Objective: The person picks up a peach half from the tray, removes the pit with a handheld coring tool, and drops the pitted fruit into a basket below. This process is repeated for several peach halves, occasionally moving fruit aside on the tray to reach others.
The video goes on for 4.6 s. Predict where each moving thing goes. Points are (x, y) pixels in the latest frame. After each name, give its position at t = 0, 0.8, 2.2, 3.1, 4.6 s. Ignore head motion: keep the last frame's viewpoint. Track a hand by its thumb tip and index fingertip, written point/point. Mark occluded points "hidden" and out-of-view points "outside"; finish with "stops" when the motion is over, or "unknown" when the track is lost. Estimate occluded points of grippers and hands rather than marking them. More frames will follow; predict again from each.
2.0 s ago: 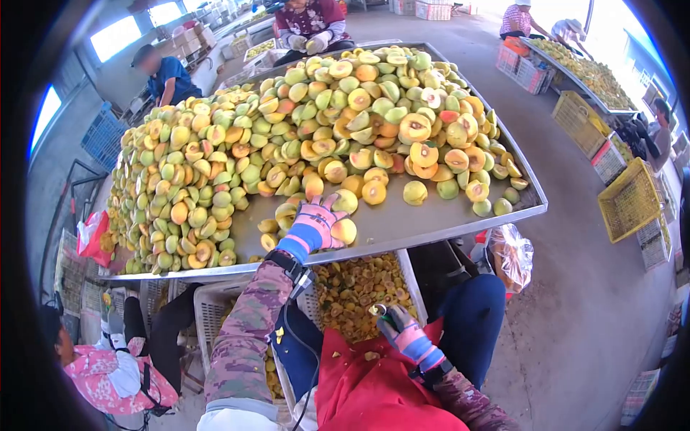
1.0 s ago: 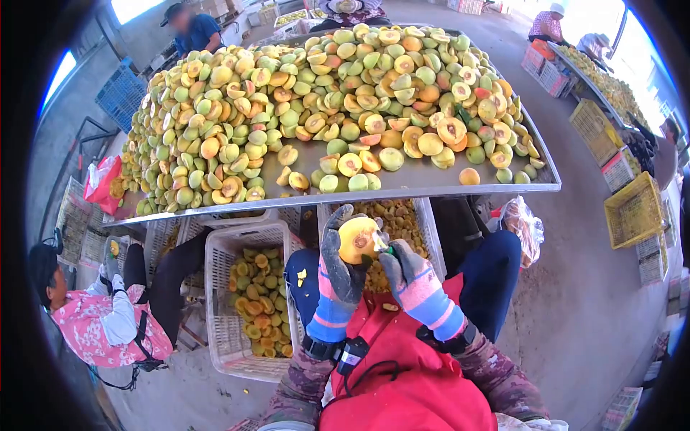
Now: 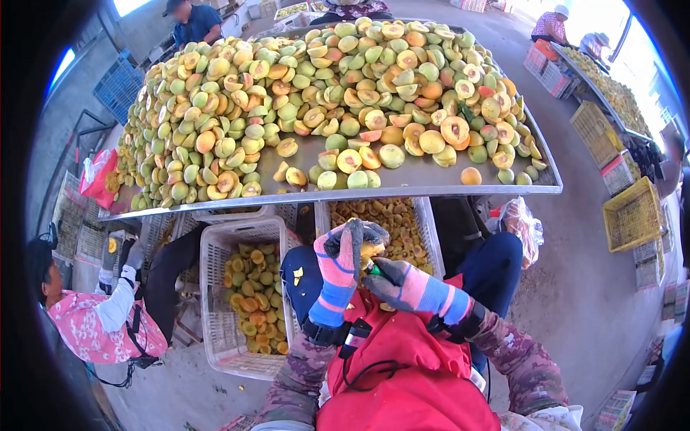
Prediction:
green-handled coring tool: (373, 269) (335, 255) (345, 229) (356, 275) (393, 259)
yellow-orange peach half: (370, 250) (313, 245) (307, 212) (349, 266) (280, 282)
left hand: (354, 219)/(375, 235) (284, 231)/(309, 221) (306, 207)/(304, 195) (343, 233)/(358, 259) (267, 272)/(265, 265)
right hand: (368, 283)/(367, 276) (339, 267)/(346, 253) (352, 242)/(354, 232) (355, 286)/(348, 287) (389, 265)/(399, 254)

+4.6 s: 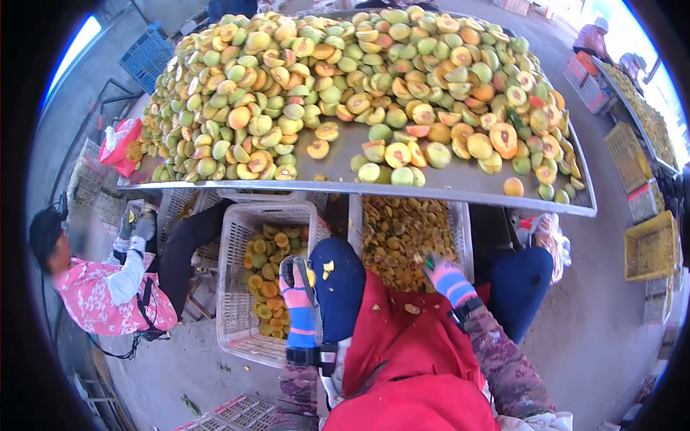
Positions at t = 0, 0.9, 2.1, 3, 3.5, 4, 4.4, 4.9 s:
green-handled coring tool: (426, 262) (414, 232) (408, 277) (427, 264) (393, 243) (419, 260) (434, 261) (414, 264)
yellow peach half: (318, 149) (389, 200) (420, 283) (398, 260) (366, 267) hidden hidden hidden
green-yellow peach half: (359, 163) (359, 163) (359, 163) (359, 163) (359, 163) (359, 163) (356, 185) (398, 249)
left hand: (297, 264)/(295, 256) (382, 203)/(373, 174) (382, 231)/(410, 255) (383, 249)/(392, 237) (360, 270)/(352, 245) (347, 180)/(336, 165) (345, 172)/(359, 160) (362, 234)/(406, 232)
right hand: (422, 268)/(433, 256) (420, 248)/(424, 241) (407, 291)/(399, 287) (424, 277)/(431, 270) (402, 257)/(407, 253) (417, 266)/(422, 260) (435, 275)/(437, 268) (413, 276)/(420, 269)

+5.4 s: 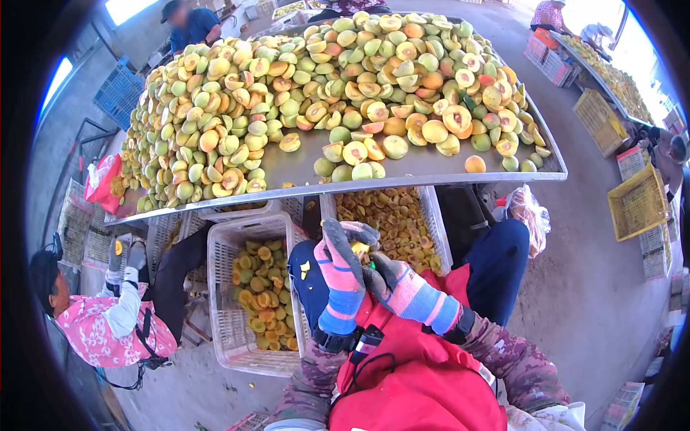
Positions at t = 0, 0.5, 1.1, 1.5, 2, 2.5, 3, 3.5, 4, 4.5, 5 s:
green-handled coring tool: (369, 263) (377, 277) (402, 278) (357, 245) (396, 245) (396, 259) (367, 222) (382, 260) (369, 261) (375, 281) (409, 283)
green-yellow peach half: (359, 250) (376, 269) (333, 235) (335, 247) (280, 280) hidden hidden hidden hidden hidden hidden
pale yellow peach half: (290, 142) (290, 142) (290, 142) (290, 142) (290, 142) (293, 139) (335, 192) (360, 238) (360, 245) (380, 268) (342, 246)
left hand: (330, 224)/(365, 238) (375, 239)/(385, 258) (303, 219)/(328, 216) (337, 247)/(331, 228) (275, 276)/(263, 265) (296, 138)/(278, 132) (305, 179)/(328, 173) (368, 258)/(355, 224) (345, 223)/(360, 224) (375, 238)/(388, 250) (314, 234)/(335, 225)
right hand: (365, 277)/(365, 270) (384, 287)/(378, 298) (394, 279)/(397, 270) (359, 256)/(365, 243) (392, 250)/(399, 242) (396, 261)/(399, 256) (375, 218)/(364, 240) (387, 258)/(375, 282) (361, 276)/(358, 271) (373, 291)/(368, 299) (405, 284)/(408, 273)

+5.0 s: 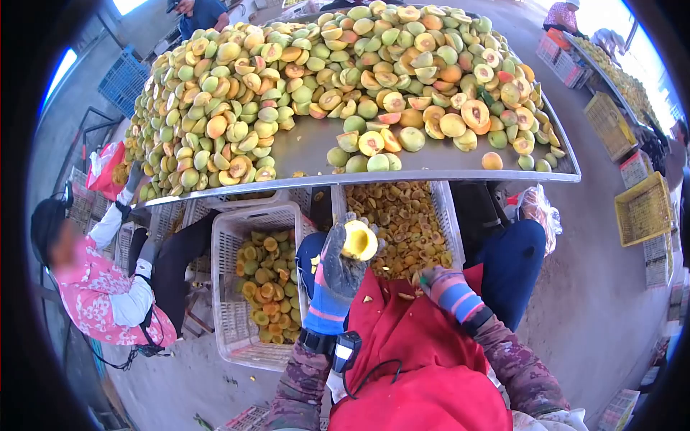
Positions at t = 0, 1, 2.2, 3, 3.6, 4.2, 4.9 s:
green-handled coring tool: (423, 280) (413, 244) (386, 239) (391, 269) (422, 257) (380, 264) (419, 252)
green peach half: (337, 156) (337, 156) (369, 231) (388, 258) (359, 229) (379, 238) hidden
left hand: (330, 226)/(352, 218) (277, 217)/(263, 200) (342, 211)/(374, 208) (379, 226)/(397, 242) (336, 211)/(353, 206) (333, 221)/(376, 223) (351, 152)/(327, 140)
right hand: (419, 281)/(422, 270) (409, 251)/(414, 244) (381, 251)/(387, 232) (398, 278)/(395, 294) (426, 268)/(429, 258) (382, 275)/(382, 255) (425, 261)/(427, 254)

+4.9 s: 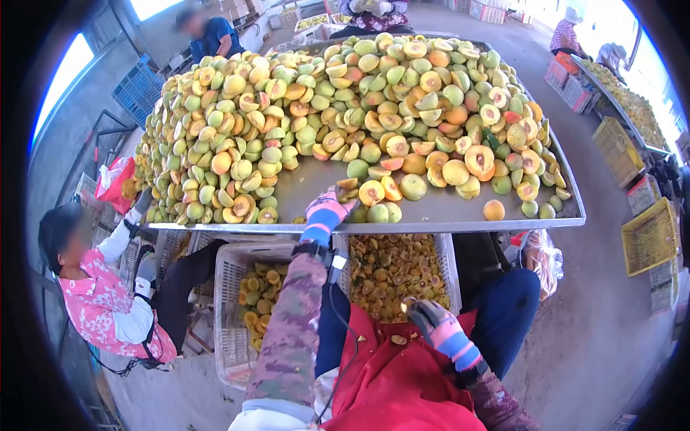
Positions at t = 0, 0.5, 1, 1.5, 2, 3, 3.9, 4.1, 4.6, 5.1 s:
green-handled coring tool: (411, 307) (388, 285) (382, 304) (383, 314) (376, 321) (398, 300) (406, 289) (415, 299) (380, 283) (371, 305)
yellow-green peach half: (347, 194) (359, 264) (370, 298) (378, 299) (374, 320) (348, 304) hidden hidden hidden hidden
orange-blushed peach half: (347, 183) (347, 183) (347, 183) (347, 183) (347, 183) (347, 183) (347, 183) (352, 185) (342, 253) (358, 305)
left hand: (351, 202)/(327, 187) (362, 285)/(353, 244) (359, 299)/(364, 271) (360, 302)/(373, 274) (356, 301)/(379, 308) (340, 303)/(348, 285) (289, 229)/(278, 213) (350, 177)/(335, 172) (323, 234)/(341, 229) (321, 284)/(362, 286)
right hand: (416, 316)/(419, 308) (392, 305)/(392, 291) (378, 313)/(386, 303) (376, 324)/(367, 318) (370, 334)/(368, 333) (393, 313)/(399, 304) (404, 294)/(409, 286) (412, 305)/(415, 299) (384, 298)/(386, 285) (368, 314)/(373, 303)

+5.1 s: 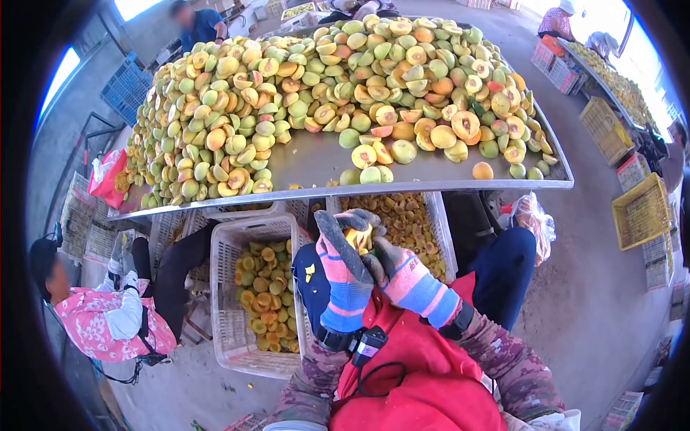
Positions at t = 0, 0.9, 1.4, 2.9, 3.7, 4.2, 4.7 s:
green-handled coring tool: (370, 250) (414, 256) (387, 234) (383, 247) (381, 254) stops
orange-blushed peach half: (358, 237) (354, 245) (345, 268) hidden hidden hidden hidden
green peach half: (350, 178) (350, 178) (350, 178) (363, 239) (376, 239) stops
left hand: (321, 219)/(361, 224) (337, 234)/(352, 222) (343, 270)/(337, 247) (373, 228)/(364, 216) (355, 214)/(371, 218) (368, 218)/(379, 224) (369, 209)/(381, 219)
right hand: (367, 259)/(372, 250) (409, 269)/(415, 261) (386, 245)/(394, 240) (379, 255)/(389, 248) (377, 264)/(373, 254) (377, 267)/(369, 266) (380, 275)/(373, 263)

